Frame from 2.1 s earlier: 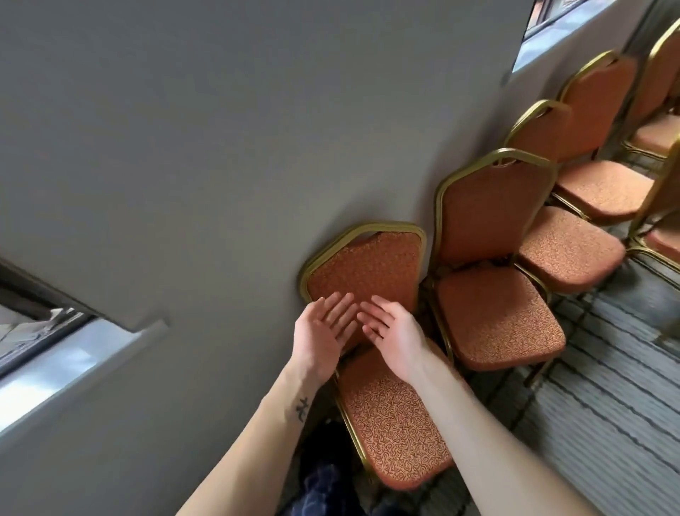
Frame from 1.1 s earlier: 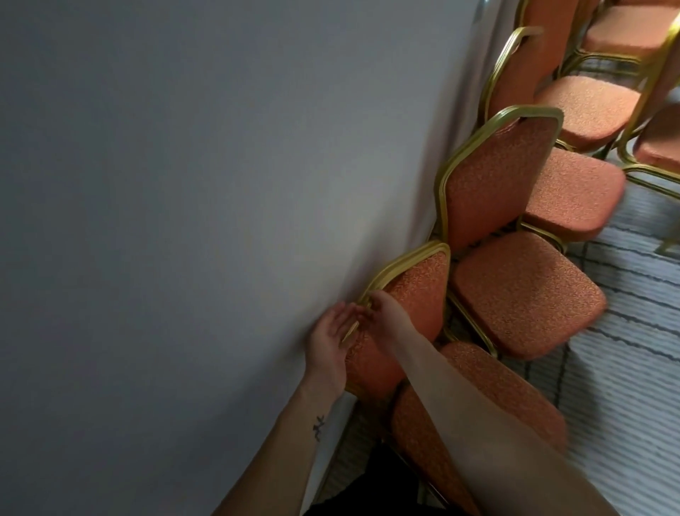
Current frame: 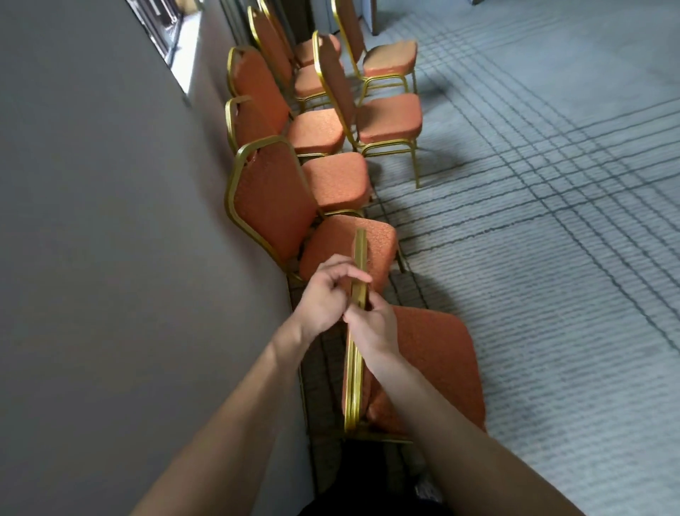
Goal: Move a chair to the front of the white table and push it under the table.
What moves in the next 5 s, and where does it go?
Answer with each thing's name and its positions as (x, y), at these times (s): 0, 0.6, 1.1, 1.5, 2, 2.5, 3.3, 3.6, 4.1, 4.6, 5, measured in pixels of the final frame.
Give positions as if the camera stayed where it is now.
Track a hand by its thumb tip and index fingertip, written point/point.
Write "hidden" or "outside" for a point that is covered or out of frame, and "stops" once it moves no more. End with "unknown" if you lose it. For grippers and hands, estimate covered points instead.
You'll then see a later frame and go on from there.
orange padded chair with gold frame: (382, 356) (419, 355) (420, 345) (420, 332) (468, 350) (489, 355) (526, 332) (574, 329) outside outside outside
left hand: (339, 297)/(373, 282) (453, 286)/(468, 282) (447, 256)/(455, 254) (415, 228)/(418, 227) (470, 268)/(460, 261) (542, 268)/(537, 262) (618, 202)/(596, 203) outside outside outside outside
right hand: (343, 302)/(343, 298) (454, 297)/(457, 306) (449, 274)/(457, 282) (432, 242)/(444, 251) (506, 277)/(527, 282) (587, 286)/(601, 285) (656, 218)/outside outside outside outside outside

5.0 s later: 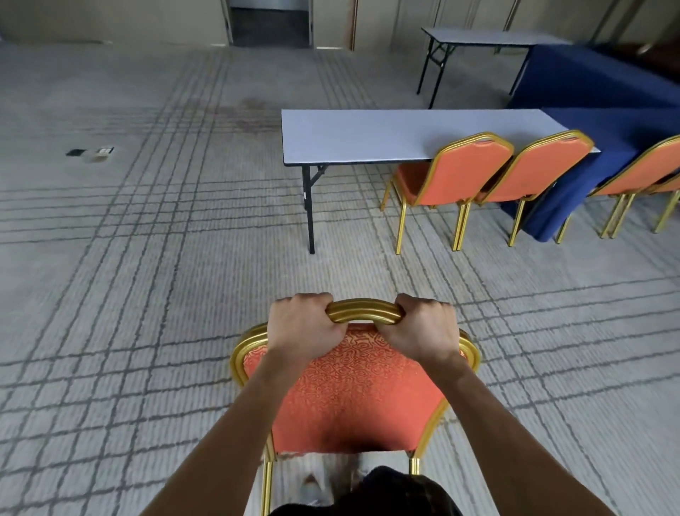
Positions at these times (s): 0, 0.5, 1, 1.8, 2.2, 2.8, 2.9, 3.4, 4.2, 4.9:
orange padded chair with gold frame: (356, 394) (387, 244) (393, 171) (383, 107) (388, 88) (384, 96) (383, 100) (380, 123) (396, 150) (398, 153)
left hand: (344, 314)/(324, 317) (370, 214)/(356, 215) (377, 159)/(366, 165) (372, 110)/(365, 109) (373, 94)/(368, 96) (367, 110)/(362, 106) (371, 112)/(365, 111) (383, 142)/(380, 143) (393, 181)/(385, 183) (375, 170)/(379, 187)
right hand: (378, 317)/(399, 318) (392, 218)/(406, 221) (396, 162)/(409, 166) (387, 111)/(396, 110) (386, 96)/(394, 97) (384, 115)/(390, 107) (385, 114)/(391, 109) (390, 141)/(387, 140) (406, 181)/(403, 180) (410, 172)/(403, 187)

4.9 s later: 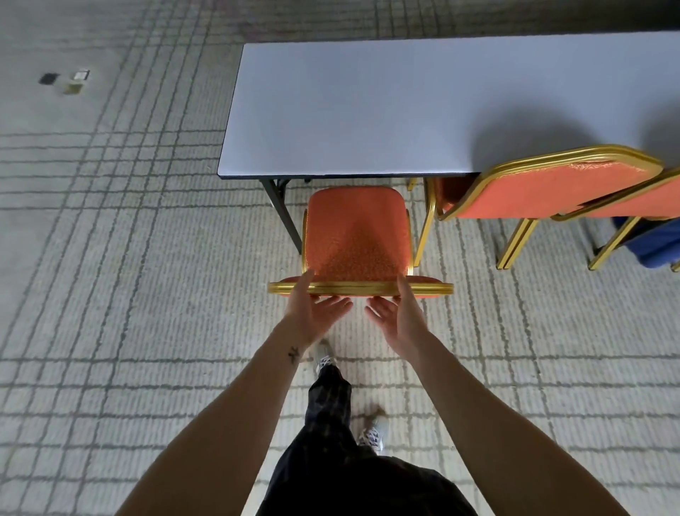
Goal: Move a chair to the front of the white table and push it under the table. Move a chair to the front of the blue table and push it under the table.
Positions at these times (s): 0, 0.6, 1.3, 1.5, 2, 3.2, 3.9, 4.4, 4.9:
orange padded chair with gold frame: (359, 261) (357, 220) (358, 155) (359, 149) (357, 151) (349, 249) hidden hidden hidden
left hand: (320, 270)/(333, 286) (333, 238)/(341, 239) (337, 157)/(342, 163) (338, 153)/(343, 160) (332, 147)/(345, 167) outside outside unknown
right hand: (394, 276)/(381, 291) (387, 237)/(378, 242) (383, 155)/(378, 164) (384, 153)/(378, 158) (385, 147)/(375, 160) (177, 459)/(170, 471) outside unknown

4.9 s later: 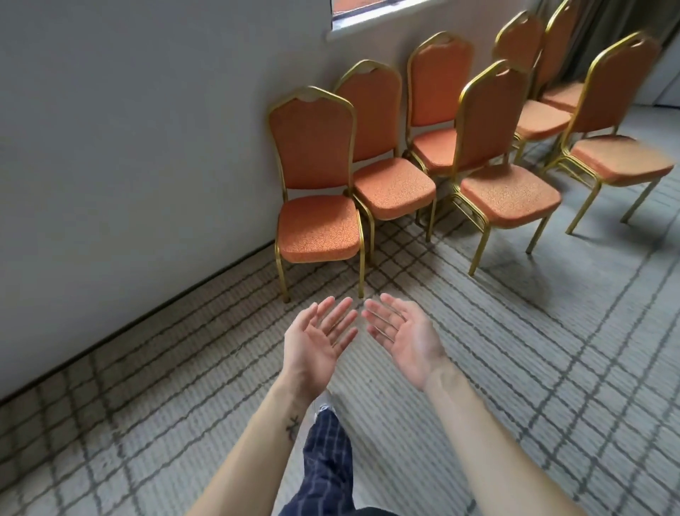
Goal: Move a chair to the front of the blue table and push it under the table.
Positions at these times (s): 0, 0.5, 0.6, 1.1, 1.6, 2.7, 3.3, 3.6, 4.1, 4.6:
orange padded chair with gold frame: (317, 186) (317, 186) (317, 186) (317, 186) (317, 186) (311, 199) (317, 220) (315, 236) (316, 243) (307, 250)
left hand: (317, 307)/(335, 301) (313, 178)/(327, 180) (314, 169)/(327, 172) (320, 112)/(330, 116) (307, 86)/(315, 89) (310, 80)/(316, 80) (298, 92)/(296, 101) (298, 115)/(296, 120) (305, 124)/(307, 128) (310, 132)/(309, 129)
right hand: (397, 301)/(379, 297) (372, 185)/(361, 187) (369, 172)/(359, 174) (362, 106)/(353, 110) (333, 78)/(328, 83) (321, 84)/(314, 84) (299, 93)/(295, 93) (289, 120)/(270, 119) (280, 142)/(279, 140) (277, 148)/(279, 146)

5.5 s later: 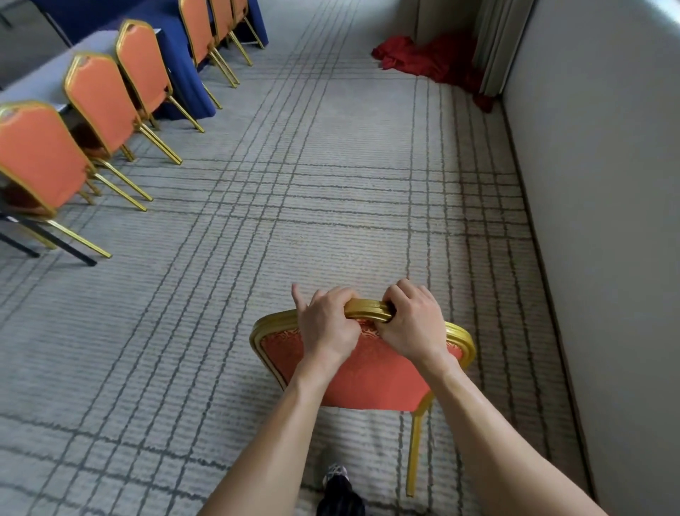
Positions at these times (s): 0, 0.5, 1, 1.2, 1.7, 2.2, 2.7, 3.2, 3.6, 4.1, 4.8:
orange padded chair with gold frame: (367, 370) (340, 340) (337, 300) (342, 269) (333, 192) (310, 113) (313, 67) (316, 33) (309, 13) outside outside
left hand: (341, 318)/(359, 307) (326, 276)/(320, 274) (321, 241)/(311, 244) (321, 208)/(313, 210) (313, 141)/(303, 144) (293, 74)/(283, 75) (300, 30)/(291, 29) (302, 7)/(294, 3) outside outside outside
right hand: (385, 319)/(393, 309) (358, 276)/(365, 274) (355, 237)/(367, 243) (355, 210)/(367, 211) (338, 142)/(349, 138) (315, 70)/(325, 70) (318, 23)/(327, 28) outside/(325, 3) outside outside outside

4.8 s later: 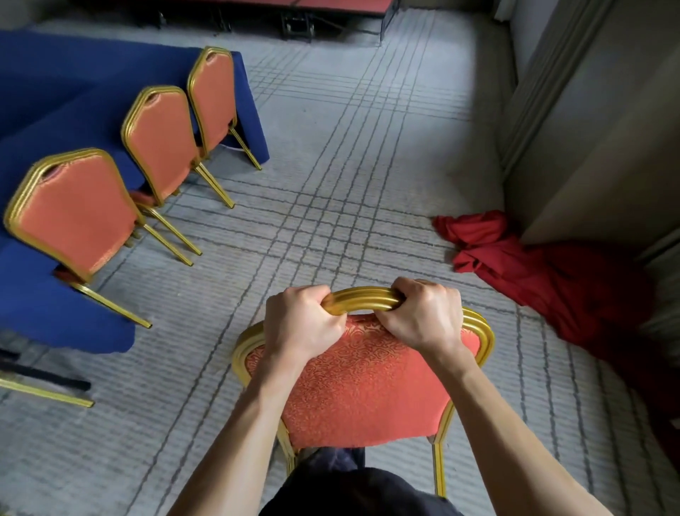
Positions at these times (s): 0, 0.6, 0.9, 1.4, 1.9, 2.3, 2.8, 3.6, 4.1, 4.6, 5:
orange padded chair with gold frame: (363, 385) (359, 188) (366, 129) (358, 79) (356, 36) (355, 14) (332, 1) outside outside outside outside
left hand: (336, 314)/(314, 314) (346, 153)/(331, 146) (351, 111)/(339, 102) (347, 65)/(338, 56) (347, 20)/(339, 14) (343, 0)/outside outside outside outside outside outside
right hand: (381, 307)/(400, 304) (375, 146)/(390, 149) (375, 98)/(389, 97) (366, 55)/(375, 55) (364, 18)/(372, 19) outside outside outside outside outside outside

